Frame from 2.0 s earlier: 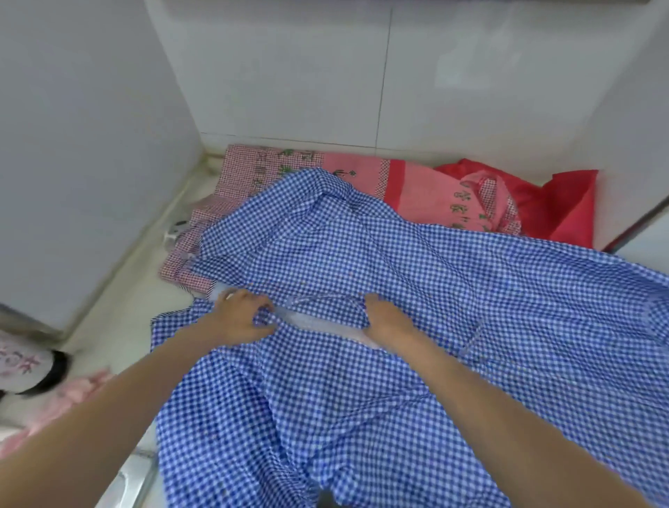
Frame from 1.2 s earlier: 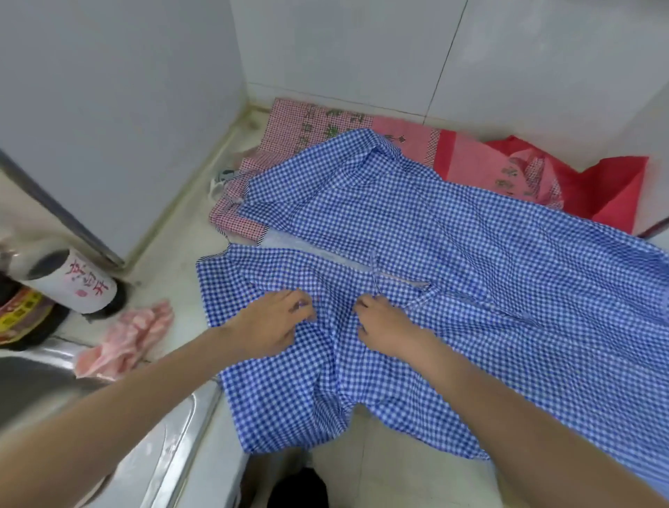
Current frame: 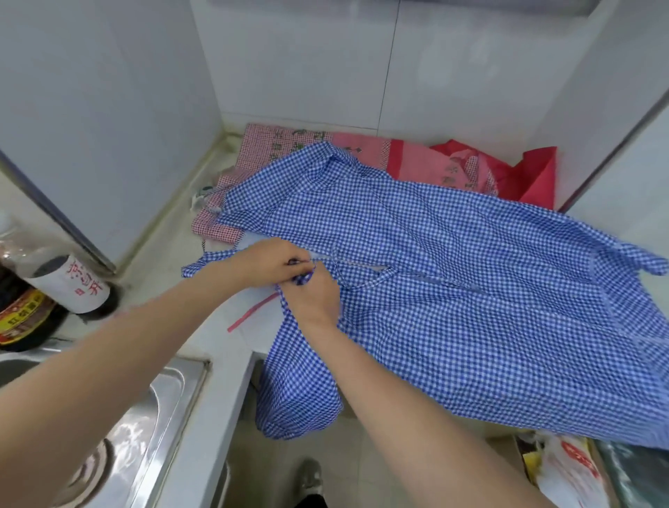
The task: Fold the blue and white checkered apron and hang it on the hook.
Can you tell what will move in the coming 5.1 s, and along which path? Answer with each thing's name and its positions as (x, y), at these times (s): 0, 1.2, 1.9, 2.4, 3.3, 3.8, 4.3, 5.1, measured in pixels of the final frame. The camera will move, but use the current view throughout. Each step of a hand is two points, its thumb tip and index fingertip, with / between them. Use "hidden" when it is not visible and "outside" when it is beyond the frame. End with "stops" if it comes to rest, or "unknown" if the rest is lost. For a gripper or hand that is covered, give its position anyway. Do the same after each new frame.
blue and white checkered apron: (429, 288) (414, 283) (399, 282) (404, 285) (425, 266) (395, 267) (400, 262) (369, 249)
left hand: (318, 265)/(299, 274) (301, 296)/(296, 282) (313, 270)/(316, 272) (326, 266)/(343, 246) (274, 271)/(277, 250) (201, 223)/(201, 219) (230, 243)/(223, 239) (192, 224)/(192, 229)
right hand: (285, 275)/(304, 270) (453, 298)/(444, 281) (478, 314)/(474, 288) (469, 335)/(482, 305) (325, 270)/(314, 259) (324, 288)/(293, 261) (302, 230)/(306, 228) (253, 243)/(255, 242)

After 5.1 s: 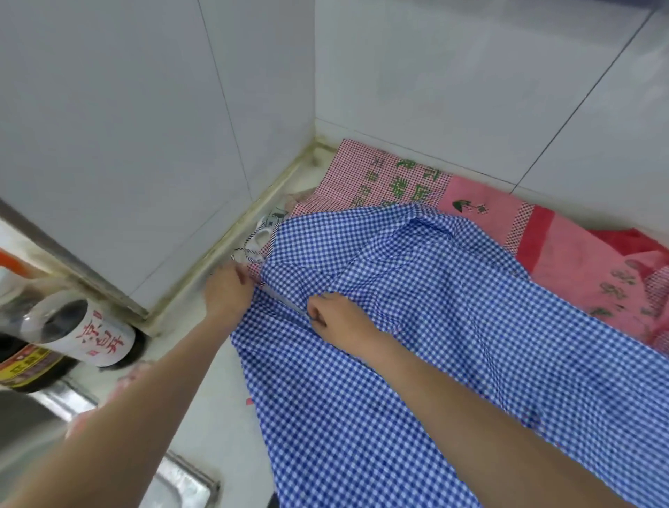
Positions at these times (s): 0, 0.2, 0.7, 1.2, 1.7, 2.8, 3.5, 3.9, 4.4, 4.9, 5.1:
blue and white checkered apron: (470, 382) (472, 386) (494, 447) (481, 422) (480, 418) (492, 378) (507, 400) (481, 420) (483, 408) (489, 404) (494, 406)
left hand: (246, 271)/(245, 274) (287, 278)/(267, 276) (345, 306)/(332, 278) (384, 299)/(409, 257) (434, 281)/(484, 260) (511, 221)/(532, 198) (456, 291)/(471, 283) (385, 322)/(391, 321) (463, 269)/(493, 261) (466, 250)/(480, 238) (477, 253)/(496, 242)
right hand: (313, 319)/(315, 319) (303, 325)/(292, 310) (421, 395)/(436, 331) (513, 360)/(525, 325) (598, 334)/(595, 322) (541, 210)/(548, 202) outside outside/(642, 417) (578, 375)/(579, 337) outside outside

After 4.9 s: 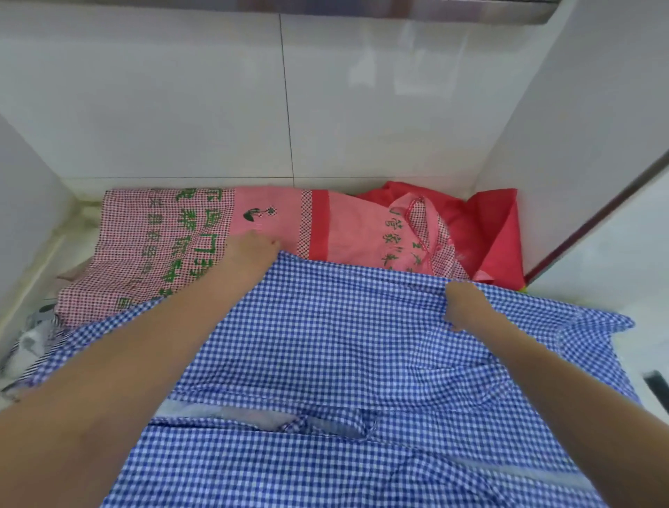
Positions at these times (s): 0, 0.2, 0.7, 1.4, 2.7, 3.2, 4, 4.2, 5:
blue and white checkered apron: (329, 388) (333, 388) (342, 401) (344, 416) (341, 416) (340, 401) outside outside (338, 394)
left hand: (258, 259)/(271, 241) (268, 257)/(286, 239) (286, 272)/(291, 264) (300, 341)/(305, 338) (316, 413)/(347, 398) (317, 415)/(345, 398) outside (251, 435)/(279, 395) (214, 315)/(207, 304)
right hand: (457, 308)/(452, 306) (465, 305)/(458, 296) (439, 311)/(438, 307) (414, 302)/(409, 286) (422, 328)/(427, 301) (391, 266)/(384, 255) outside outside (432, 321)/(416, 293)

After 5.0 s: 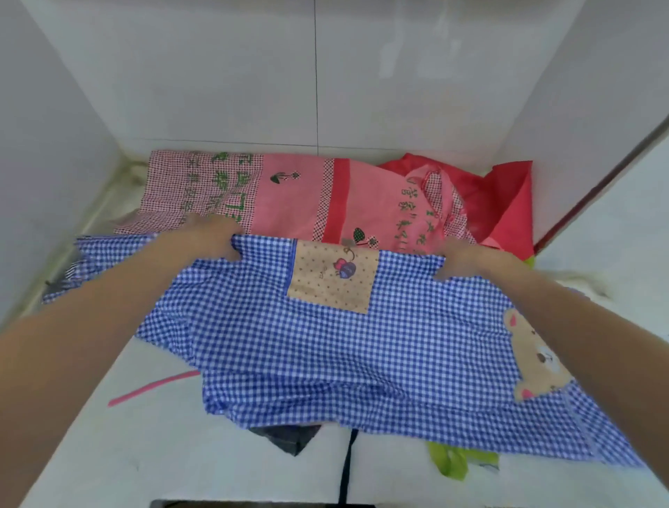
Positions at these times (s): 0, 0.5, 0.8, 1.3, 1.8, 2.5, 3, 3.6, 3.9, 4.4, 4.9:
blue and white checkered apron: (345, 335) (339, 325) (336, 333) (335, 335) (340, 335) (335, 353) (330, 353) (338, 349) (361, 348) (360, 354) (367, 358)
left hand: (240, 255)/(234, 247) (255, 385)/(287, 324) (263, 335)/(278, 324) (252, 376)/(284, 325) (242, 326)/(264, 311) (214, 443)/(244, 393) (255, 408)/(263, 388) (438, 377)/(424, 377) (435, 380)/(431, 390) (465, 412)/(462, 401) (453, 438)/(443, 403)
right hand: (436, 278)/(423, 255) (353, 382)/(334, 331) (348, 376)/(339, 330) (354, 350)/(340, 320) (424, 325)/(405, 305) (464, 391)/(439, 356) (460, 403)/(442, 384) (550, 375)/(539, 354) (648, 321)/(632, 314) (594, 392)/(563, 375) (528, 436)/(502, 390)

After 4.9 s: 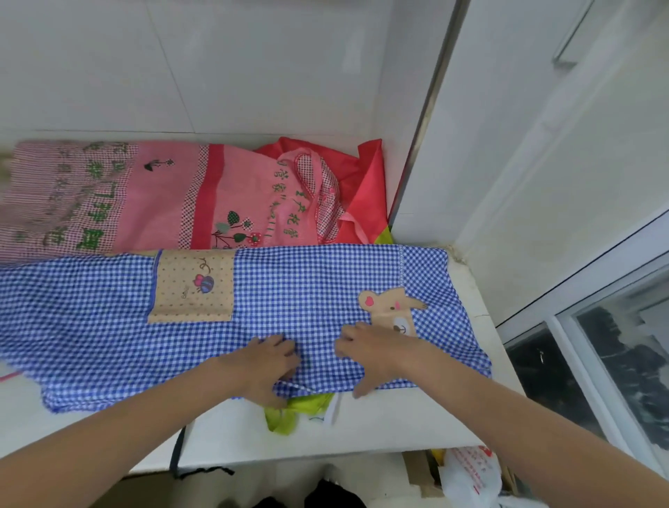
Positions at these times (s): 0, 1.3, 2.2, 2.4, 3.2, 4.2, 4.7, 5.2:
blue and white checkered apron: (204, 330) (227, 315) (231, 313) (232, 305) (248, 324) (173, 322) (154, 319) (171, 298)
left hand: (288, 399)/(290, 369) (171, 285)/(168, 289) (274, 290)/(268, 282) (267, 267)/(262, 263) (282, 283)/(279, 286) (148, 275)/(149, 266) (71, 299)/(35, 311) outside
right hand: (353, 390)/(342, 352) (400, 313)/(395, 314) (393, 266)/(399, 276) (392, 266)/(398, 278) (412, 287)/(411, 283) (148, 291)/(165, 277) (98, 281)/(133, 276) (139, 290)/(139, 275)

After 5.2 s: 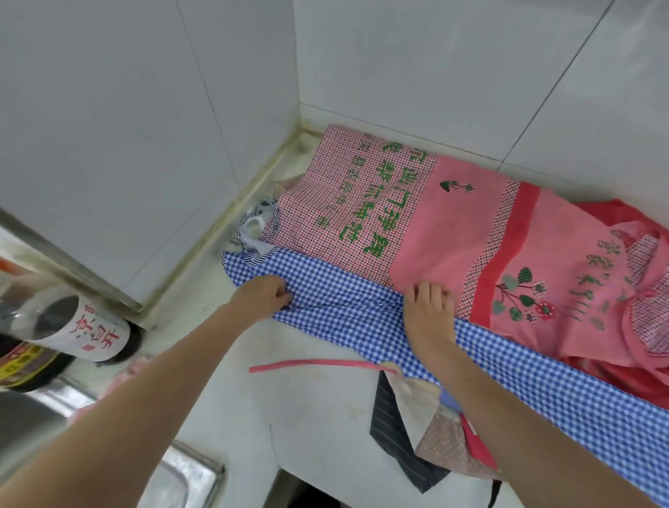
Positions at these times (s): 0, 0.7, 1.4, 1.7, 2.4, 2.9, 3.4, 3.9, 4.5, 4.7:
blue and white checkered apron: (470, 356) (437, 346) (444, 356) (456, 364) (467, 371) (521, 395) (539, 407) (555, 438) (614, 482) (631, 487)
left hand: (292, 292)/(277, 300) (266, 259)/(254, 266) (271, 252)/(249, 261) (251, 243)/(244, 225) (396, 293)/(395, 279) outside/(667, 396) (655, 409)/(632, 391) outside outside outside
right hand: (423, 323)/(419, 304) (249, 302)/(257, 295) (255, 281)/(264, 286) (274, 275)/(279, 278) (601, 395)/(601, 369) outside outside outside outside outside

